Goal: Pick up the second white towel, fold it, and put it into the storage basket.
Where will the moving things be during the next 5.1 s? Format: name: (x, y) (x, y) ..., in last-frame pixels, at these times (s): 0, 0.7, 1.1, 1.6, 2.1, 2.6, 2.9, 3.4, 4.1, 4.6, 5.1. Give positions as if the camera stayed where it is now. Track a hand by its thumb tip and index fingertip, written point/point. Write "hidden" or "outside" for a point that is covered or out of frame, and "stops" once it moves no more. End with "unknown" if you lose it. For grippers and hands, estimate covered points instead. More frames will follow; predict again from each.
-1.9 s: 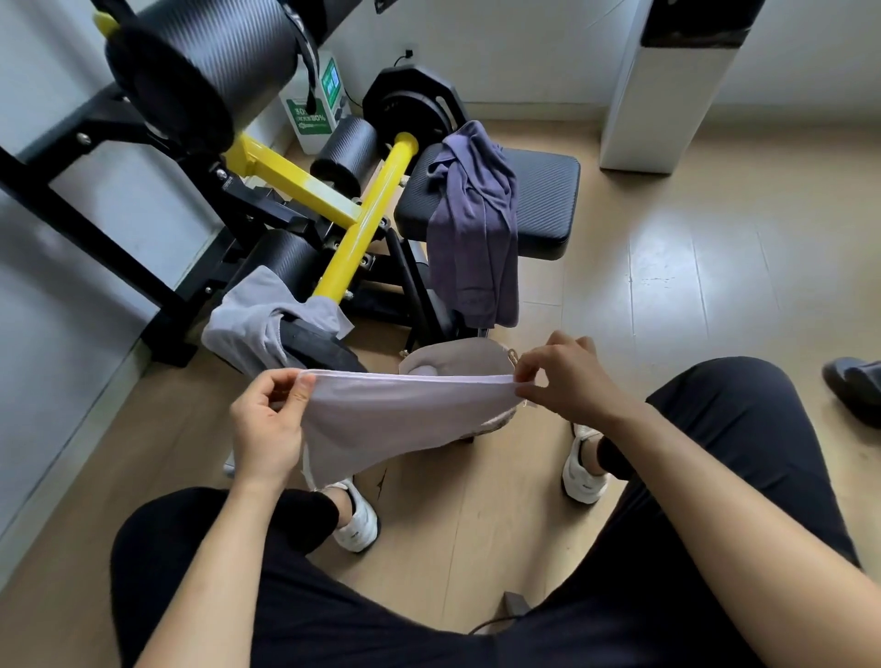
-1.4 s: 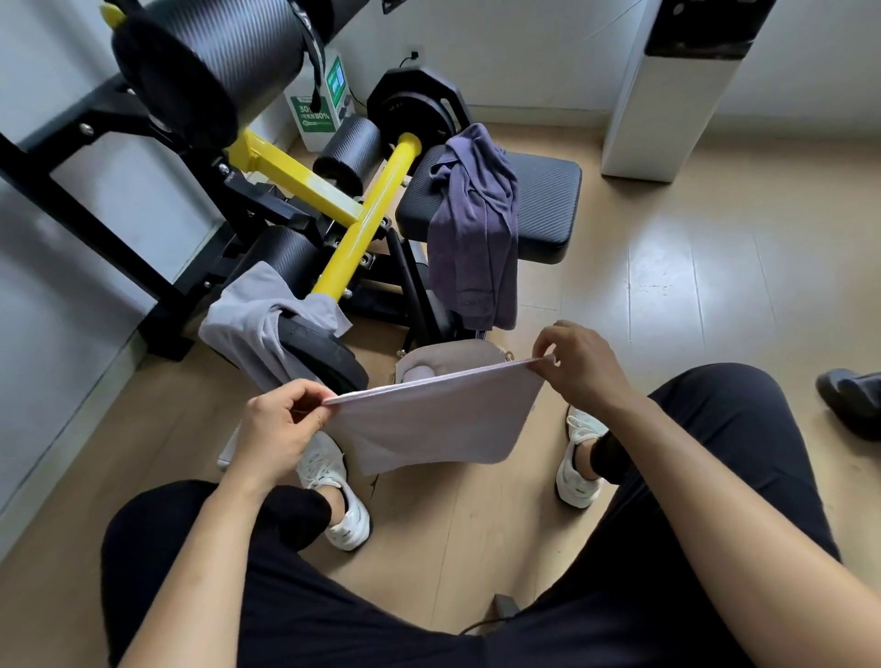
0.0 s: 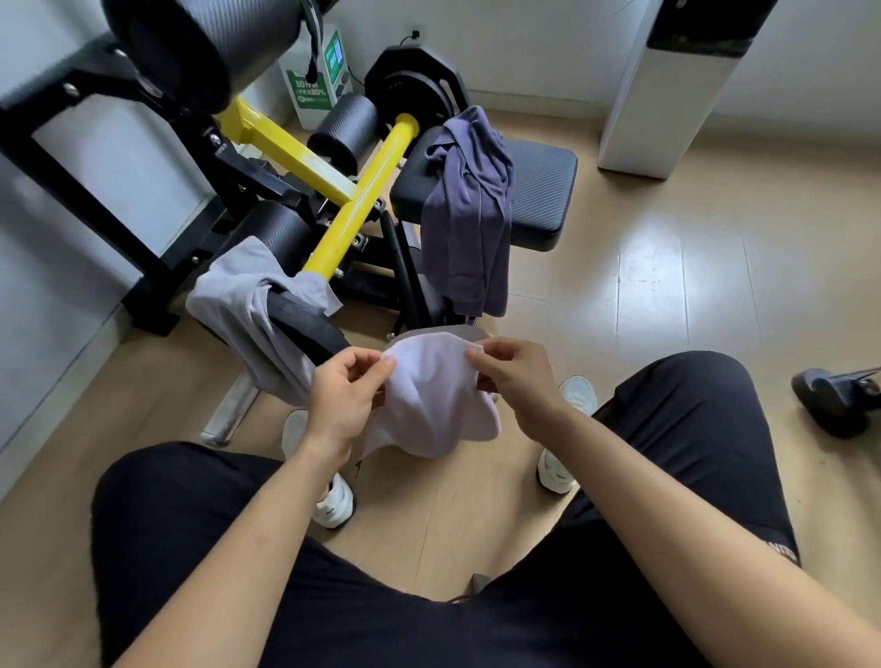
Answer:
white towel: (431, 394) (430, 390) (418, 402) (430, 385) (452, 416) (419, 383) (404, 376) (398, 366) (424, 376) (427, 380) (419, 371)
left hand: (388, 359)/(389, 363) (416, 369)/(411, 362) (392, 373)/(392, 365) (375, 390)/(378, 371) (446, 373)/(441, 369) (365, 332)/(371, 340) (311, 325)/(319, 337) (287, 334)/(294, 354) (368, 353)/(366, 357) (423, 369)/(415, 354) (392, 354)/(387, 335)
right hand: (470, 352)/(465, 359) (458, 379)/(431, 362) (462, 384)/(456, 372) (453, 356)/(457, 346) (457, 373)/(453, 363) (471, 417)/(483, 413) (480, 400)/(504, 395) (500, 341)/(492, 338) (481, 337)/(476, 334) (437, 358)/(425, 348) (458, 355)/(455, 328)

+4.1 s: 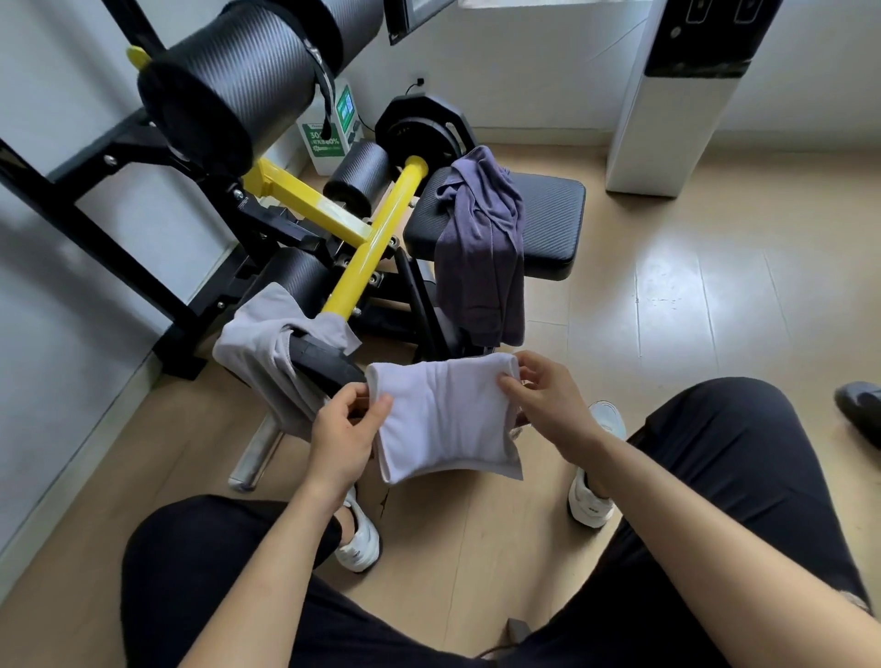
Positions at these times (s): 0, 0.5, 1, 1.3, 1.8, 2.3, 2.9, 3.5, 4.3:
white towel: (446, 416) (449, 421) (441, 412) (444, 408) (455, 396) (448, 407) (450, 412) (442, 412) (438, 416)
left hand: (389, 396)/(387, 399) (445, 410)/(435, 394) (413, 396)/(407, 377) (400, 386)/(397, 367) (409, 407)/(409, 385) (414, 395)/(409, 421) (420, 416)/(415, 385) (400, 402)/(407, 374) (412, 409)/(396, 400)
right hand: (501, 374)/(496, 370) (458, 398)/(445, 388) (479, 393)/(474, 366) (473, 387)/(469, 362) (486, 371)/(489, 336) (465, 403)/(458, 376) (469, 395)/(460, 373) (471, 390)/(458, 373) (459, 416)/(445, 371)

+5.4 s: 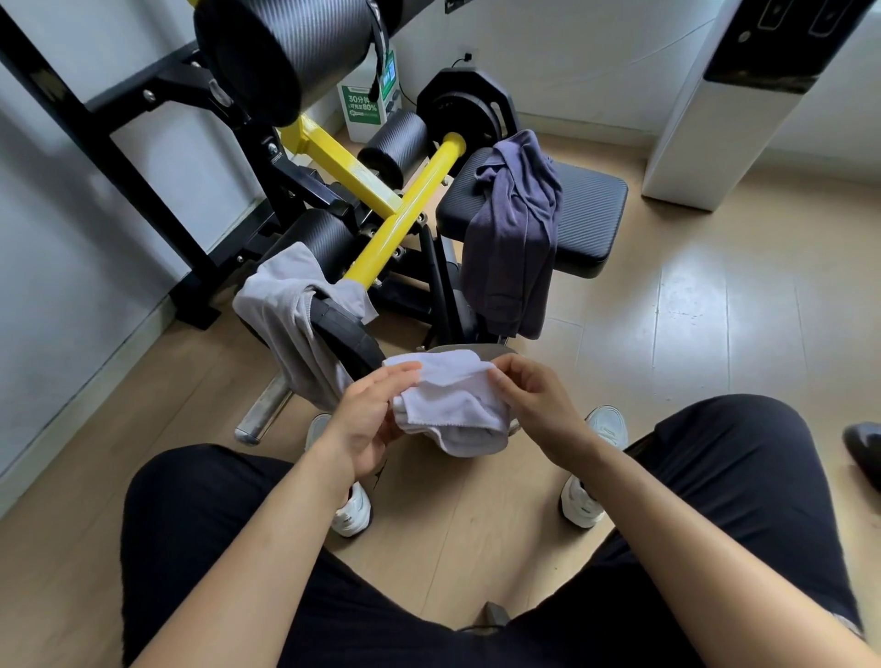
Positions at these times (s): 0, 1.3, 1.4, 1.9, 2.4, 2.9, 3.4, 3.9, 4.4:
white towel: (450, 399) (448, 373) (449, 378) (457, 395) (449, 395) (474, 434) (469, 378) (464, 392) (461, 394)
left hand: (417, 375)/(426, 370) (411, 372)/(417, 348) (433, 383)/(417, 355) (449, 426)/(443, 358) (461, 413)/(432, 356) (476, 446)/(458, 400) (435, 404)/(423, 397) (432, 411)/(401, 389) (433, 414)/(403, 388)
right hand: (490, 368)/(482, 382) (483, 391)/(486, 337) (485, 394)/(485, 333) (467, 425)/(466, 346) (477, 414)/(462, 376) (474, 459)/(468, 388) (468, 395)/(471, 353) (456, 410)/(463, 367) (451, 417)/(453, 372)

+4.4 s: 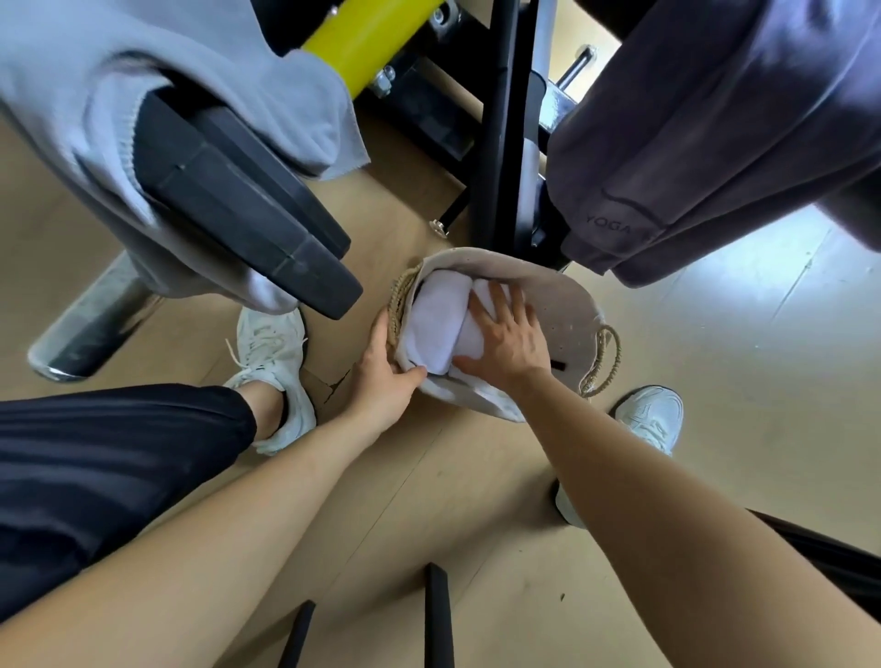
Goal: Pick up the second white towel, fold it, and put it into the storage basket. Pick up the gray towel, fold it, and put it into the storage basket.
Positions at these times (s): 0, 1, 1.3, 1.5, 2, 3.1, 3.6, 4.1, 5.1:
gray towel: (151, 103) (169, 88) (195, 112) (199, 97) (261, 146) (472, 422) (408, 386) (477, 399) (544, 522)
left hand: (424, 369)/(387, 307) (127, 210)/(92, 202) (162, 202)/(152, 217) (40, 181)/(77, 216) unknown
right hand: (452, 363)/(475, 290) (307, 228)/(313, 211) (167, 101)/(132, 12) (164, 54)/(166, 44) unknown

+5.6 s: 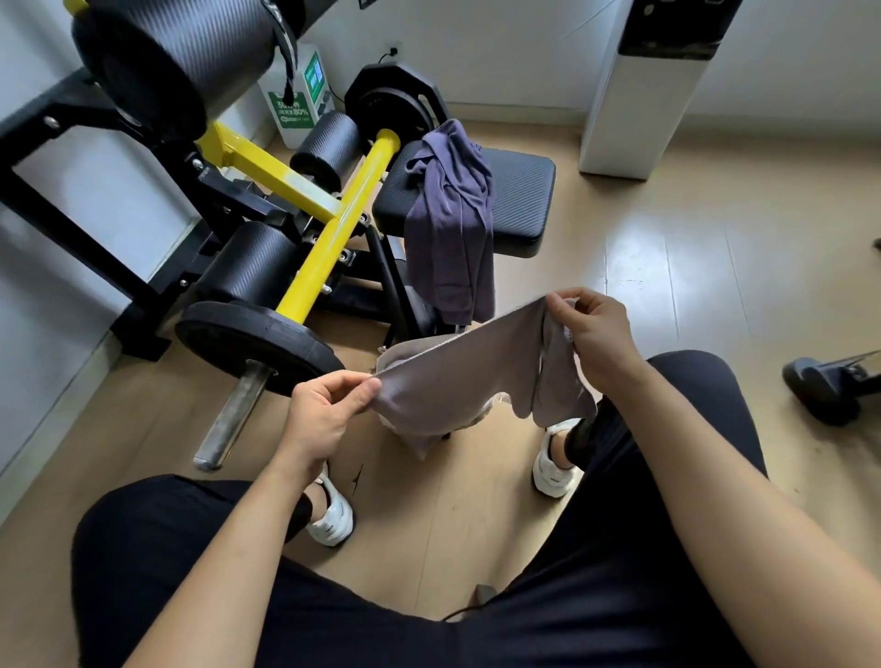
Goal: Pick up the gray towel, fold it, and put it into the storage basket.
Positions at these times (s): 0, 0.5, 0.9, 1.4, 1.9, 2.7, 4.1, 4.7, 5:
gray towel: (475, 372) (427, 415) (437, 417) (427, 431) (426, 429) (376, 419) (420, 412) (420, 395) (416, 425)
left hand: (380, 383)/(382, 384) (379, 373)/(387, 370) (405, 387)/(411, 378) (412, 384)/(416, 374) (406, 389)/(409, 387) (314, 361)/(328, 356) (307, 374)/(313, 369) (396, 383)/(395, 374) (412, 384)/(404, 369)
right hand: (547, 296)/(545, 303) (487, 341)/(493, 337) (438, 368)/(436, 365) (438, 380)/(411, 369) (414, 388)/(409, 365) (440, 424)/(437, 417) (502, 332)/(508, 337) (438, 369)/(433, 370) (423, 388)/(408, 375)

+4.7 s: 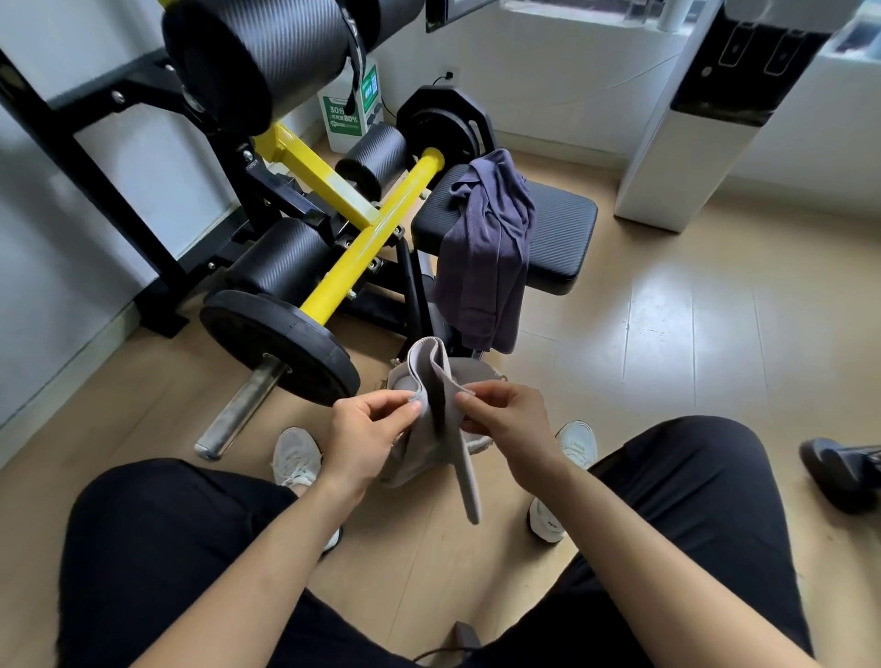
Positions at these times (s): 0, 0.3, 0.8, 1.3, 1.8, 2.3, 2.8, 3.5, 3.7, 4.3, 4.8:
gray towel: (438, 420) (430, 452) (431, 412) (425, 439) (447, 446) (420, 413) (402, 393) (437, 404) (442, 411) (432, 411) (419, 401)
left hand: (415, 404)/(416, 395) (432, 408)/(426, 392) (417, 422)/(418, 412) (380, 419)/(387, 401) (449, 409)/(448, 400) (385, 362)/(388, 360) (307, 337)/(308, 334) (367, 379)/(366, 364) (398, 394)/(398, 379) (437, 401)/(415, 381) (379, 367)/(386, 357)
right hand: (461, 397)/(455, 397) (443, 414)/(430, 399) (462, 399)/(478, 348) (459, 399)/(455, 393) (457, 406)/(454, 393) (460, 440)/(469, 438) (498, 422)/(500, 418) (510, 373)/(497, 373) (484, 385)/(473, 375) (460, 412)/(433, 382) (458, 391)/(455, 374)

